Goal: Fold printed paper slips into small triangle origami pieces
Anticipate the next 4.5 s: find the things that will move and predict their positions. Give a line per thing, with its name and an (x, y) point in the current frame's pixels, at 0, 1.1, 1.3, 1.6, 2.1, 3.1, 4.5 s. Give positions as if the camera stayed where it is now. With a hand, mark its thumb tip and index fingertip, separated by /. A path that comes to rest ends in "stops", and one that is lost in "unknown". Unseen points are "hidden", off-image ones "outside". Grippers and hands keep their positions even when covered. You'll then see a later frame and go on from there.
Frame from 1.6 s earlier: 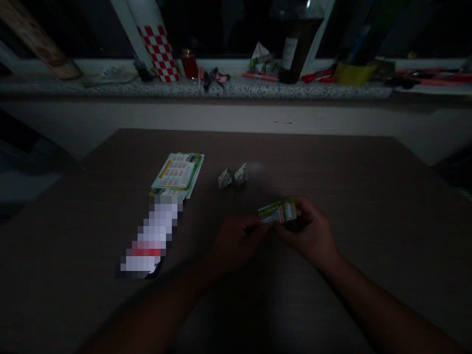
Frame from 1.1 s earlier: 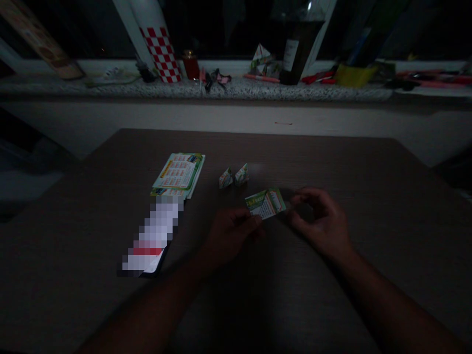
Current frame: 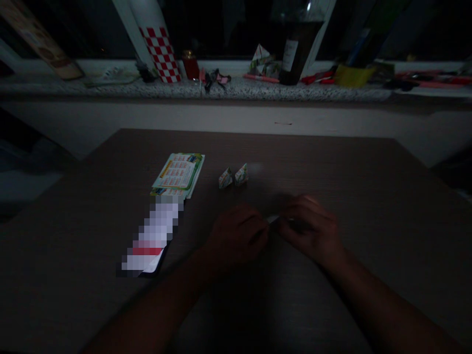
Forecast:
green and white printed paper slip: (272, 218) (275, 219) (268, 215) (268, 213) (266, 212) (274, 207) (261, 228)
left hand: (266, 229)/(268, 234) (266, 224)/(265, 230) (259, 216)/(257, 224) (251, 221)/(259, 203) (260, 217)/(259, 217) (267, 225)/(267, 219) (250, 242)/(268, 238)
right hand: (280, 221)/(280, 222) (276, 221)/(279, 198) (279, 215)/(283, 196) (283, 210)/(286, 200) (280, 209)/(281, 216) (271, 217)/(276, 221) (269, 230)/(262, 227)

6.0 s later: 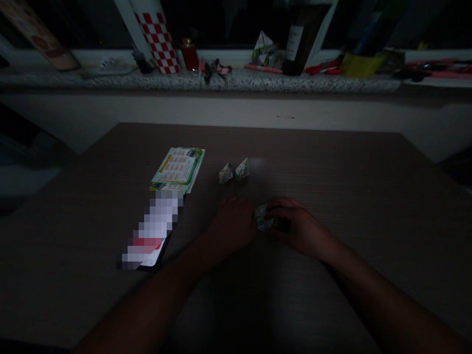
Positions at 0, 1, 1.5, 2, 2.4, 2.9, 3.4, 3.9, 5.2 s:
green and white printed paper slip: (263, 218) (263, 218) (262, 216) (262, 216) (263, 216) (261, 214) (258, 214) (259, 217) (267, 229)
left hand: (254, 218)/(252, 219) (255, 218)/(252, 219) (255, 218)/(252, 218) (255, 218)/(252, 218) (256, 218)/(252, 218) (255, 218)/(252, 218) (258, 225)/(252, 219) (252, 222)/(249, 218) (254, 231)/(259, 223)
right hand: (269, 230)/(263, 221) (269, 231)/(258, 219) (266, 228)/(258, 218) (266, 227)/(258, 220) (267, 229)/(258, 219) (263, 226)/(259, 218) (264, 223)/(258, 219) (263, 224)/(257, 220) (274, 219)/(267, 217)

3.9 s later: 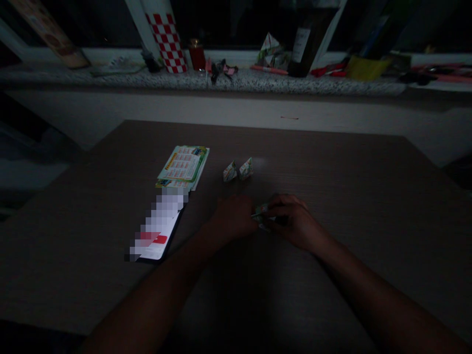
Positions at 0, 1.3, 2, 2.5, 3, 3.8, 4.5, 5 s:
green and white printed paper slip: (262, 215) (270, 227) (266, 222) (266, 222) (266, 222) (268, 223) stops
left hand: (255, 220)/(252, 216) (257, 228)/(262, 220) (262, 236)/(257, 232) (261, 234)/(258, 233) (258, 233)/(260, 230) (262, 226)/(260, 228) (262, 220)/(259, 221) (263, 220)/(259, 222)
right hand: (266, 222)/(260, 218) (276, 218)/(270, 215) (277, 237)/(269, 230) (278, 236)/(269, 229) (279, 237)/(268, 226) (278, 228)/(267, 224) (272, 223)/(265, 216) (268, 224)/(265, 217)

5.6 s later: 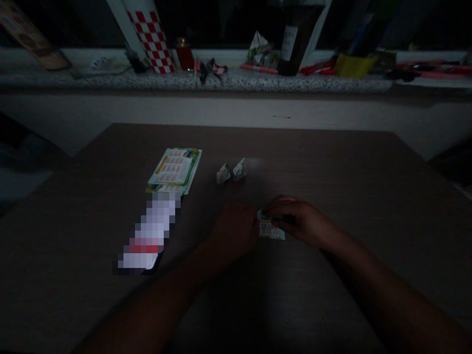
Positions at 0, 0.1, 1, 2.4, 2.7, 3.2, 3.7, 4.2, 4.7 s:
green and white printed paper slip: (268, 227) (268, 227) (263, 227) (270, 227) (268, 225) (268, 227) (270, 232) (262, 215) (259, 212)
left hand: (258, 221)/(255, 223) (260, 222)/(255, 223) (238, 222)/(238, 218) (263, 224)/(258, 225) (264, 225)/(259, 218) (264, 224)/(262, 215) (266, 228)/(265, 223) (264, 213)/(260, 208) (267, 213)/(261, 212)
right hand: (274, 223)/(263, 219) (273, 223)/(262, 219) (273, 223)/(262, 218) (285, 224)/(265, 215) (275, 225)/(264, 209) (271, 226)/(261, 207) (269, 218)/(268, 218) (274, 212)/(275, 202) (280, 210)/(278, 209)

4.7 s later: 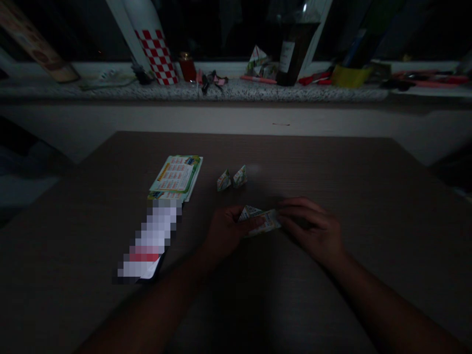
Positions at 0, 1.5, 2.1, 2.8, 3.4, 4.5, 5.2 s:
green and white printed paper slip: (259, 220) (260, 229) (260, 227) (269, 214) (277, 224) (278, 227) (279, 232)
left hand: (267, 221)/(261, 220) (271, 230)/(265, 229) (270, 229)/(265, 229) (256, 213)/(253, 207) (265, 223)/(260, 214) (263, 224)/(266, 230) (264, 225)/(252, 245)
right hand: (280, 219)/(277, 217) (275, 226)/(293, 241) (272, 222)/(277, 235) (286, 213)/(287, 225) (272, 223)/(273, 224) (273, 225)/(274, 227) (274, 231)/(272, 229)

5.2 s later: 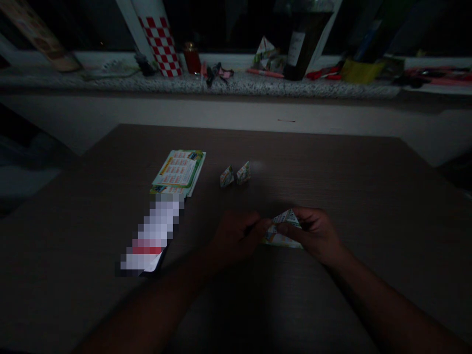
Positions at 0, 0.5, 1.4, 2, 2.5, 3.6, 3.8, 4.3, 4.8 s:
green and white printed paper slip: (283, 229) (284, 228) (271, 212) (271, 226) (271, 226) (272, 222) stops
left hand: (269, 222)/(255, 241) (269, 220)/(251, 240) (264, 223)/(264, 231) (259, 235)/(260, 223) (264, 237)/(265, 229) (266, 228)/(265, 228) (266, 229)/(267, 228) (263, 229)/(268, 227) (260, 234)/(268, 228)
right hand: (279, 228)/(277, 227) (278, 227)/(277, 226) (285, 215)/(280, 211) (282, 224)/(277, 217) (282, 239)/(272, 234) (281, 233)/(270, 230) (281, 233)/(270, 230) (282, 230)/(269, 226) (287, 233)/(277, 224)

